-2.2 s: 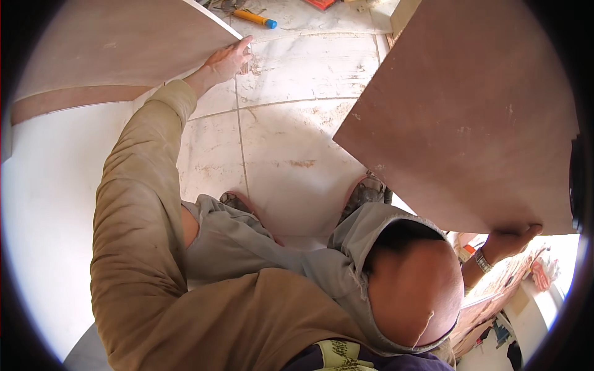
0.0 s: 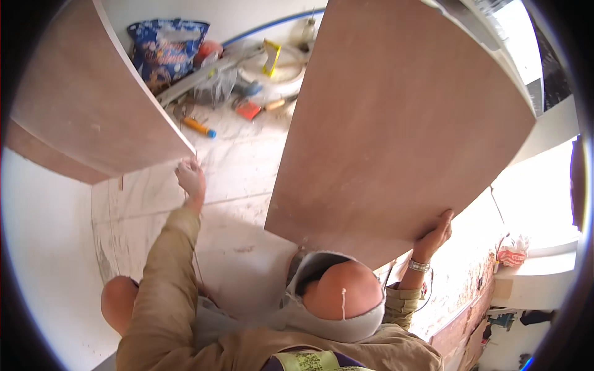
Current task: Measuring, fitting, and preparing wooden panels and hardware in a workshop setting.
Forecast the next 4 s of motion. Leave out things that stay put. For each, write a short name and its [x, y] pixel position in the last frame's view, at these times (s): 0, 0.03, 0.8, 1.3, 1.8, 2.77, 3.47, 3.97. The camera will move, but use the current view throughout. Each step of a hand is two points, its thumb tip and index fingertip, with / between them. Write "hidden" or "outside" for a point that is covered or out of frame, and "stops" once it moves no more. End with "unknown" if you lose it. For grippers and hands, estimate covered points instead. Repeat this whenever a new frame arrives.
brown rectangular plywood panel: [394, 134] [395, 134] [397, 202] [431, 324] [410, 247] [380, 239] [403, 222] [407, 223]
left hand: [205, 155]/[201, 157] [212, 153]/[208, 155] [385, 71]/[384, 85] [426, 180]/[415, 188] [361, 167]/[361, 162] [478, 166]/[470, 152] [449, 191]/[437, 177] [452, 192]/[441, 177]
right hand: [454, 214]/[438, 214] [454, 213]/[438, 213] [456, 264]/[448, 257] [529, 317]/[521, 321] [486, 274]/[500, 272] [422, 223]/[442, 215] unknown

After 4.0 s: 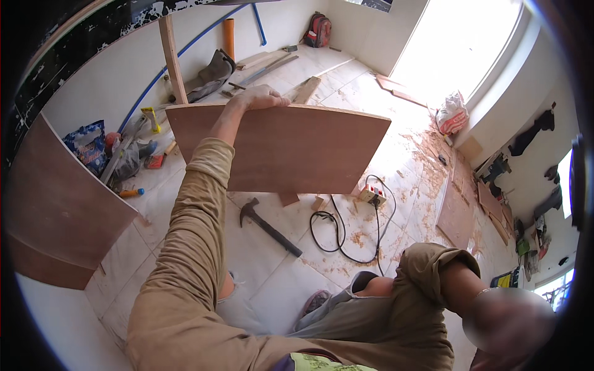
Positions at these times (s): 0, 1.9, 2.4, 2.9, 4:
brown rectangular plywood panel: [283, 150] [263, 153] [277, 170] [124, 256] [121, 366]
left hand: [288, 104]/[281, 105] [258, 132]/[264, 123] [270, 139]/[266, 113] [83, 257]/[76, 236] outside

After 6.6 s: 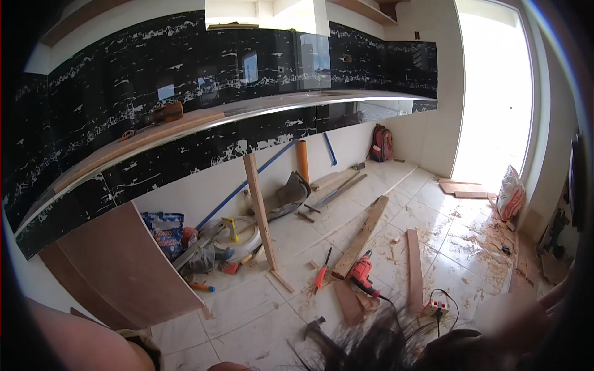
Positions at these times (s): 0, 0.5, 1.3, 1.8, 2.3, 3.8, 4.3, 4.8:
red pencil: hidden hidden [376, 344] [307, 324] [279, 299] hidden hidden hidden
claw hammer with black handle: [320, 334] [320, 334] [320, 334] [315, 331] [336, 318] stops

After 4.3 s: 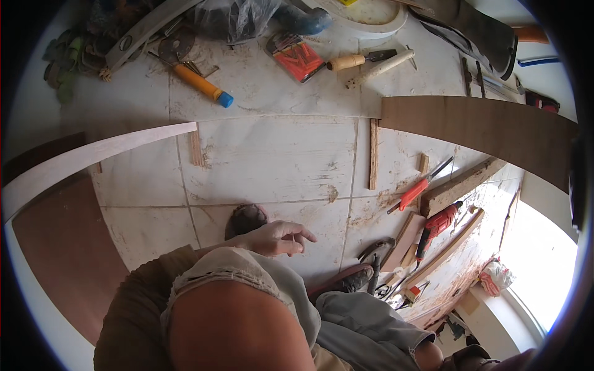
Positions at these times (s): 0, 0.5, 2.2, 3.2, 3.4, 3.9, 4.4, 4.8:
red pencil: hidden hidden [265, 207] [260, 226] [261, 225] [233, 131] [215, 39] [177, 4]
clear plastic bag of nails: [232, 19] [232, 19] [232, 19] [232, 19] [232, 19] [229, 17] [239, 6] outside
silver spirit level: [162, 17] [162, 17] [162, 17] [162, 17] [162, 17] [162, 17] [189, 6] outside
left hand: [300, 250]/[313, 242] [295, 244]/[304, 233] [257, 162]/[276, 168] [263, 192]/[278, 200] [263, 191]/[279, 200] [220, 111]/[234, 105] [174, 13]/[187, 18] outside

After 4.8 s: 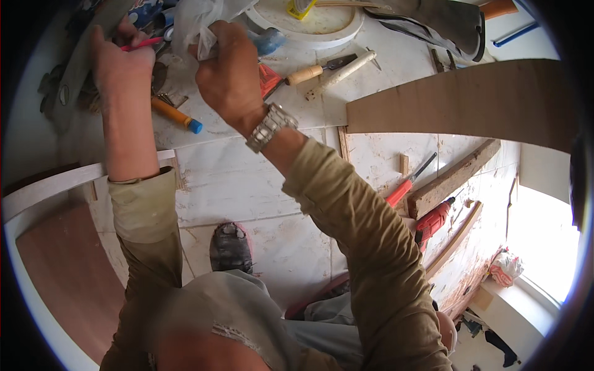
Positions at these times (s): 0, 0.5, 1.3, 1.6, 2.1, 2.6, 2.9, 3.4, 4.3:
red pencil: [142, 44] [127, 71] [158, 68] [162, 67] [168, 84] [187, 73] [193, 83] [177, 102] hidden
clear plastic bag of nails: [204, 26] [375, 199] hidden hidden [492, 109] stops
silver spirit level: [97, 37] [112, 32] [138, 26] [138, 26] [176, 8] [184, 4] outside outside [163, 188]
yellow-edged hardware packet: [302, 7] [302, 7] [302, 7] [302, 7] [302, 7] [302, 7] [296, 3] [379, 242] [427, 223]
thin wooden stick: [348, 4] [348, 4] [348, 4] [355, 1] [351, 13] outside [403, 33] [421, 178] [465, 200]
left hand: [102, 28]/[115, 19] [94, 50]/[110, 43] [119, 47]/[132, 35] [123, 46]/[139, 34] [131, 56]/[146, 44] [152, 43]/[171, 28] [162, 48]/[196, 32] [155, 69]/[183, 50] [121, 241]/[135, 233]
right hand: [198, 56]/[199, 42] [421, 207]/[420, 205] [403, 182]/[405, 183] [313, 12]/[322, 1] [334, 8]/outside outside outside [411, 224]/[413, 226] [448, 237]/[450, 240]

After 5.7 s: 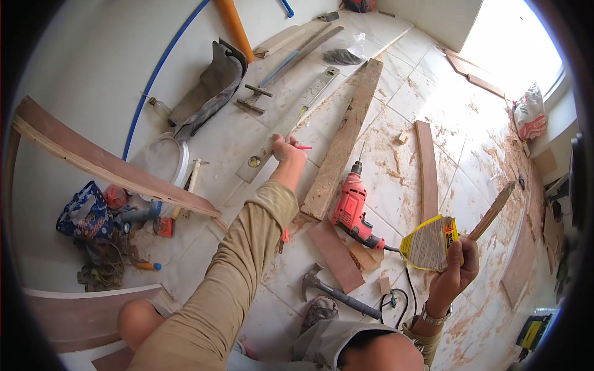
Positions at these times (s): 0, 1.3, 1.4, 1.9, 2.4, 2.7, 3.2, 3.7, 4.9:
red pencil: [301, 147] hidden hidden hidden hidden hidden [207, 283] hidden hidden
yellow-edged hardware packet: [431, 244] [271, 268] [262, 269] [269, 284] [273, 285] [285, 280] [334, 237] [277, 242] hidden
thin wooden stick: [490, 215] [285, 221] [275, 221] [272, 243] [284, 250] [308, 240] [368, 189] [262, 254] [225, 296]
orange screwdriver with blue cap: [146, 265] [146, 265] [146, 265] [167, 282] [232, 297] stops
left hand: [270, 134]/[281, 134] [145, 258]/[146, 261] [133, 258]/[133, 261] [168, 292]/[166, 286] [202, 249]/[200, 247] [149, 234]/[146, 232] [215, 277]/[221, 273] [224, 293]/[243, 289] [222, 305]/[229, 307]
right hand: [459, 244]/[453, 250] [283, 270]/[292, 273] [275, 270]/[284, 273] [275, 281]/[282, 284] [288, 285]/[294, 287] [303, 270]/[308, 274] [359, 221]/[360, 221] [285, 270]/[278, 272] [141, 243]/[138, 240]

